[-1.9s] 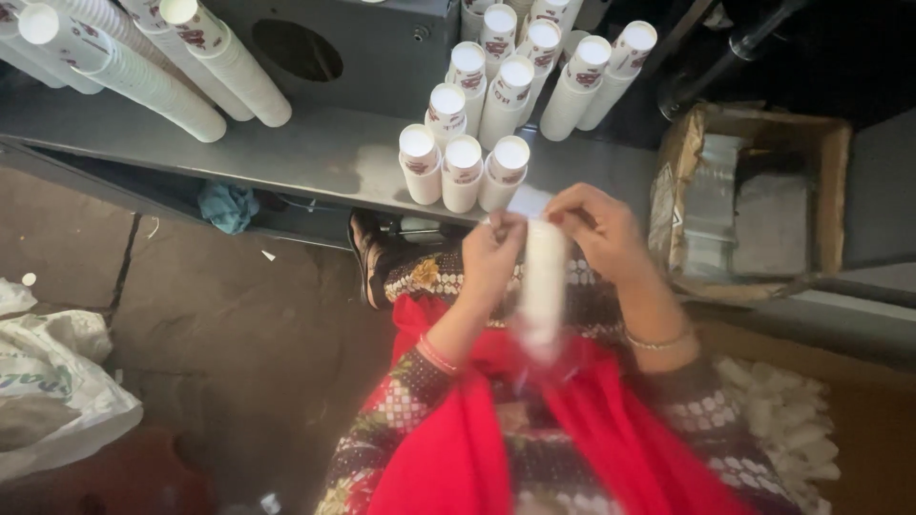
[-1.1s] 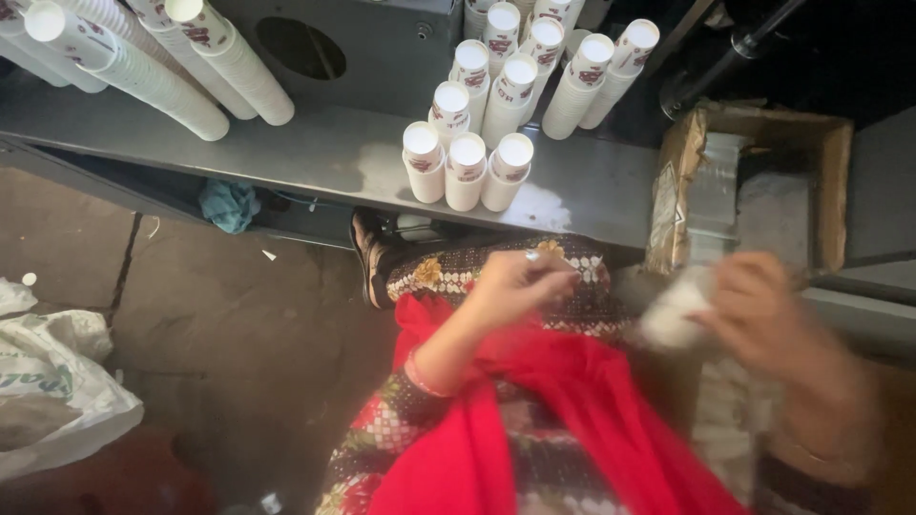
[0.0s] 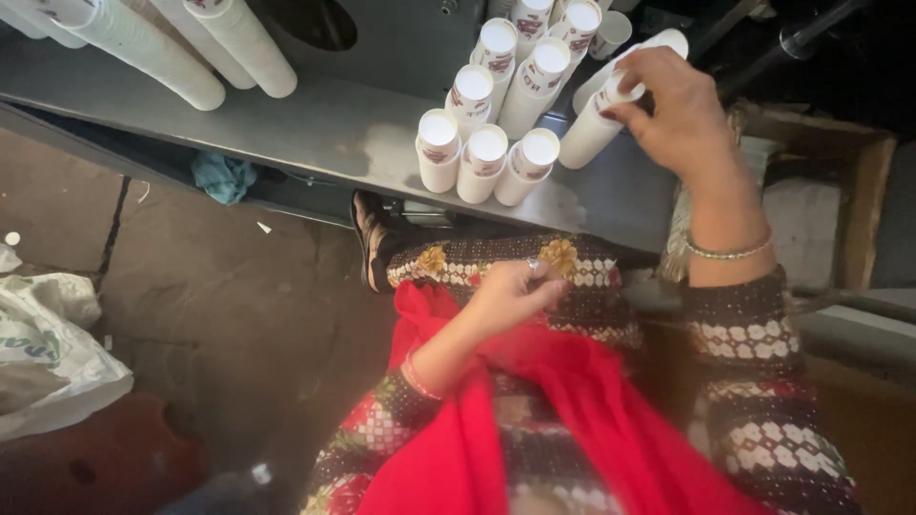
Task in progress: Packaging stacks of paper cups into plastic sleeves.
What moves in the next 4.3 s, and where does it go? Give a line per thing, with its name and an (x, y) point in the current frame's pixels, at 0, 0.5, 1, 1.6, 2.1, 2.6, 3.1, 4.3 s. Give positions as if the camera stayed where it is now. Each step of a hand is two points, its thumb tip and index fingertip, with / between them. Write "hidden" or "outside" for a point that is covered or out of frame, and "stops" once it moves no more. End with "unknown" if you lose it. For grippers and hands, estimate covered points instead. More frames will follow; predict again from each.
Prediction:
stack of white printed paper cups: (597, 123) (564, 190) (567, 190) (567, 190) (567, 190) (567, 190) (567, 190) (568, 345)
clear plastic sleeve: hidden hidden (541, 317) (568, 320) (579, 352) (580, 323) (611, 202) (564, 357)
left hand: (561, 286)/(559, 292) (561, 299)/(558, 301) (527, 218)/(529, 219) (545, 259)/(525, 269) (560, 290)/(572, 255) (571, 305)/(559, 307) (549, 191)/(554, 188) (622, 313)/(617, 287)
right hand: (603, 114)/(624, 76) (594, 203)/(598, 179) (550, 311)/(546, 301) (618, 326)/(597, 340) (573, 299)/(577, 295) (575, 281)/(579, 282) (613, 147)/(613, 145) (613, 340)/(618, 315)

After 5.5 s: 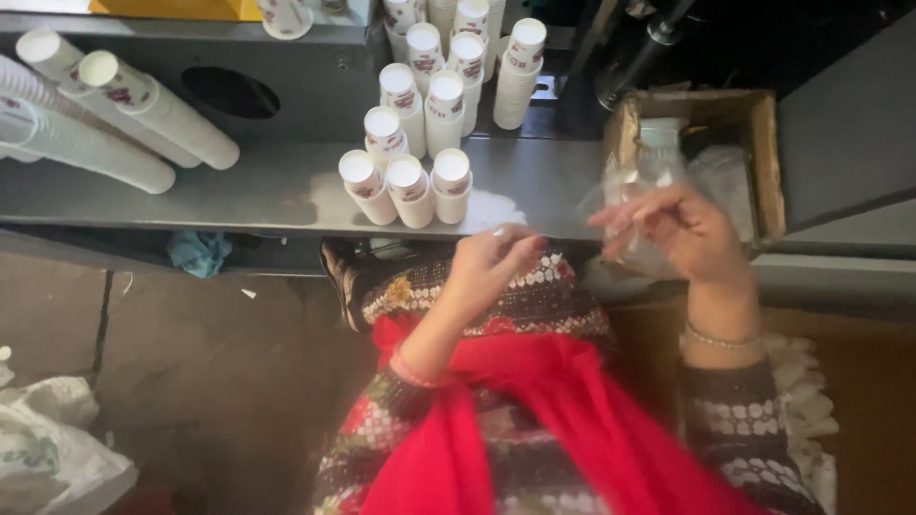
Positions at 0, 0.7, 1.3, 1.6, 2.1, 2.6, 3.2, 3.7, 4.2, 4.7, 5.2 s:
stack of white printed paper cups: (518, 74) (518, 87) (499, 208) (494, 224) (476, 213) (437, 213) (418, 221) stops
clear plastic sleeve: (637, 212) (515, 301) (509, 316) (505, 303) (492, 263) (471, 274) (446, 273) (446, 280) (459, 308) (473, 322) (489, 275)
white printed paper cup: hidden hidden hidden hidden hidden hidden hidden (487, 135) (526, 179) (550, 137) (550, 137)
left hand: (533, 244)/(535, 241) (513, 272)/(505, 280) (500, 291)/(505, 281) (482, 285)/(491, 268) (440, 239)/(446, 235) (422, 262)/(418, 255) (431, 277)/(414, 237) (438, 270)/(432, 233) (447, 302)/(440, 272) (451, 297)/(447, 308) (452, 276)/(453, 273)
right hand: (649, 221)/(634, 218) (516, 86)/(533, 66) (485, 238)/(502, 194) (507, 243)/(514, 206) (472, 227)/(474, 201) (426, 221)/(432, 209) (425, 224)/(431, 208) (463, 159)/(480, 151) (515, 209)/(511, 191) (490, 280)/(482, 289) (470, 227)/(472, 227)

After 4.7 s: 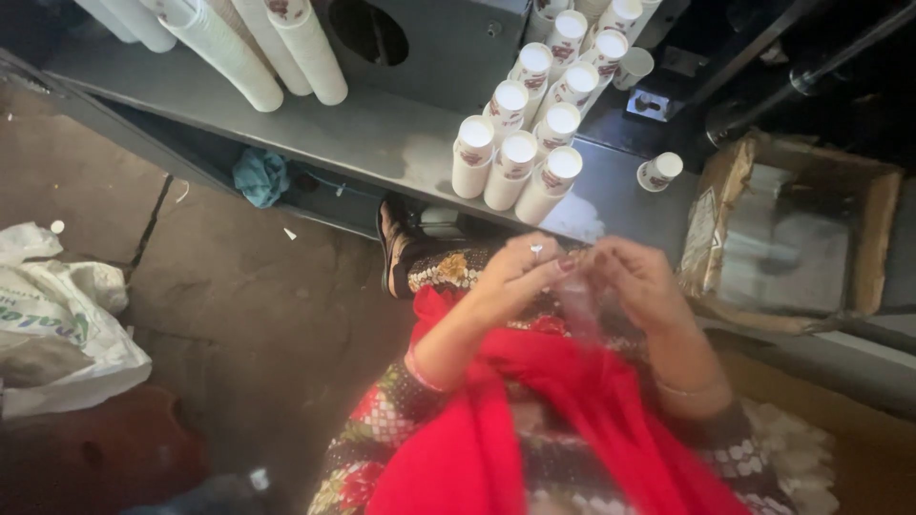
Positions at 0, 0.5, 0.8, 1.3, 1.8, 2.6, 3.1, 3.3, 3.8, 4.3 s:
stack of white printed paper cups: (547, 187) (547, 187) (558, 188) (550, 270) (638, 291) hidden hidden hidden hidden hidden
clear plastic sleeve: (578, 298) (601, 258) (590, 205) (549, 284) (634, 305) hidden hidden hidden hidden hidden
long stack of white paper cups: hidden hidden hidden hidden outside outside outside outside (769, 110) (644, 132)
left hand: (567, 267)/(559, 277) (571, 247)/(571, 246) (534, 187)/(536, 184) (544, 203)/(548, 192) (676, 261)/(680, 237) (677, 291)/(676, 287) (653, 270)/(644, 267) (659, 271)/(650, 268) (550, 112)/(580, 126) (546, 210)/(527, 189)
right hand: (605, 261)/(593, 269) (588, 208)/(589, 209) (572, 165)/(575, 156) (573, 203)/(570, 200) (698, 238)/(704, 222) outside unknown

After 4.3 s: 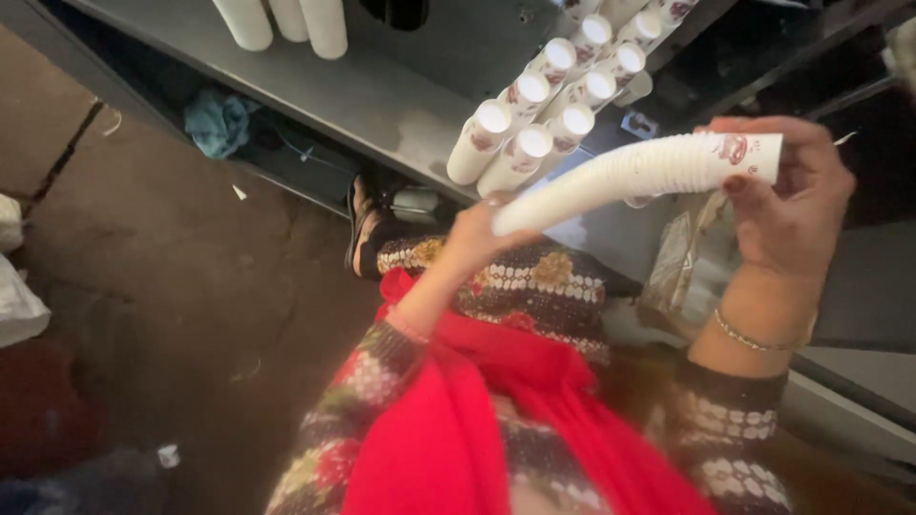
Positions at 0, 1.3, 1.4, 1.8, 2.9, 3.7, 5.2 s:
long stack of white paper cups: (637, 169) (579, 162) (585, 163) (534, 169) stops
stack of white printed paper cups: hidden hidden hidden (714, 150) (557, 197) (588, 134) (588, 134)
tall stack of white paper cups: (325, 24) (325, 24) (325, 24) (325, 24) (325, 24) (424, 163) (699, 160)
left hand: (532, 230)/(514, 205) (536, 201)/(523, 219) (537, 201)/(526, 215) (544, 240)/(521, 251) (388, 108)/(391, 119) (431, 207)/(411, 180) (576, 201)/(566, 222)
right hand: (708, 174)/(718, 143) (547, 186)/(569, 154) (557, 183)/(584, 147) (671, 166)/(725, 142) (558, 235)/(576, 211) (562, 254)/(562, 239) (613, 186)/(647, 147)

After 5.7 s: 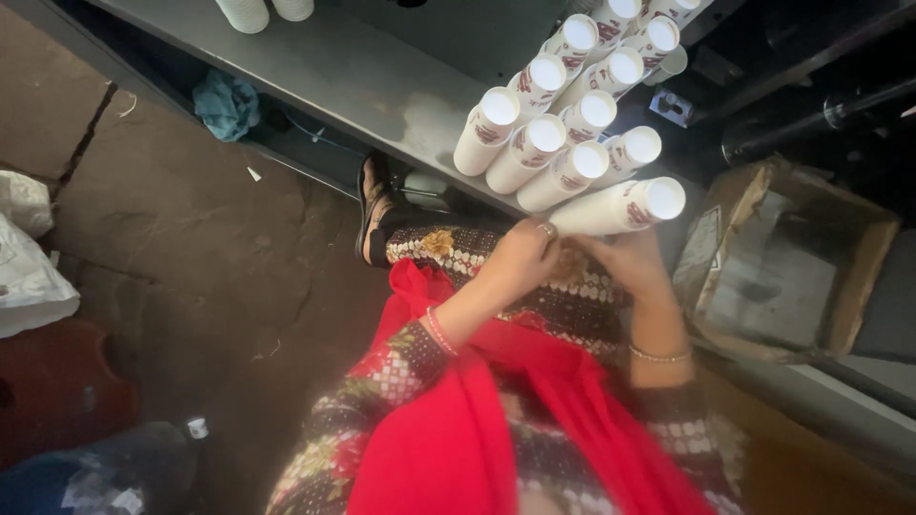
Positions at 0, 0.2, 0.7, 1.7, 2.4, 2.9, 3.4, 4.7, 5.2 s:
tall stack of white paper cups: (615, 209) (614, 197) (629, 196) (605, 193) (606, 260) (637, 271) (620, 272) (668, 278) (678, 287)
left hand: (555, 240)/(552, 238) (552, 238)/(551, 235) (596, 222)/(576, 235) (568, 214)/(560, 210) (596, 295)/(579, 251) (599, 299)/(576, 266) (594, 297)/(583, 255) (593, 310)/(586, 252) (600, 316)/(600, 266)
right hand: (573, 236)/(587, 205) (570, 228)/(585, 198) (621, 226)/(644, 175) (627, 210)/(642, 181) (618, 284)/(627, 231) (651, 288)/(677, 246) (626, 290)/(650, 247) (645, 298)/(664, 252) (669, 300)/(689, 255)

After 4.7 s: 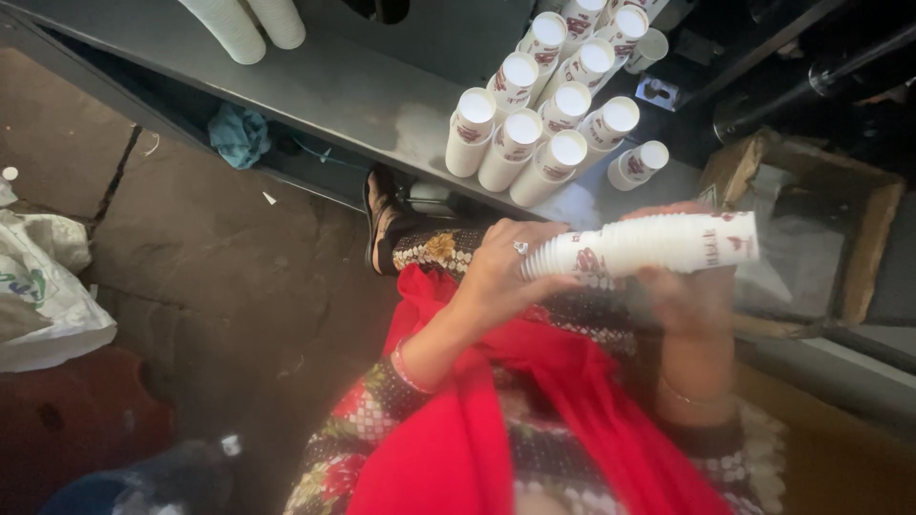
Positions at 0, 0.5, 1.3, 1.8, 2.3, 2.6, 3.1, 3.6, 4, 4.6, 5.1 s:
long stack of white paper cups: (548, 167) (548, 167) (548, 167) (548, 167) (555, 149) (567, 132) (570, 111) stops
tall stack of white paper cups: (640, 246) (647, 252) (671, 258) (688, 254) (602, 200) (594, 196) (546, 166) (537, 168) stops
tall stack of white paper cups: (279, 21) (279, 21) (279, 21) (279, 21) (279, 21) (279, 21) (279, 21) outside outside (572, 221) (591, 184)
left hand: (574, 284)/(562, 228) (578, 289)/(574, 239) (573, 285)/(572, 237) (588, 288)/(579, 227) (549, 205)/(552, 203) (546, 202)/(547, 201) (460, 199)/(459, 196) outside (332, 28)/(298, 16) (546, 248)/(542, 215) (544, 218)/(538, 220)
right hand: (624, 270)/(641, 223) (645, 268)/(663, 224) (640, 270)/(683, 230) (638, 265)/(651, 226) (576, 225)/(605, 193) (566, 218)/(599, 183) (536, 194)/(550, 158) (562, 196)/(568, 179) (561, 196)/(564, 181) (586, 239)/(601, 193) (584, 207)/(619, 153)

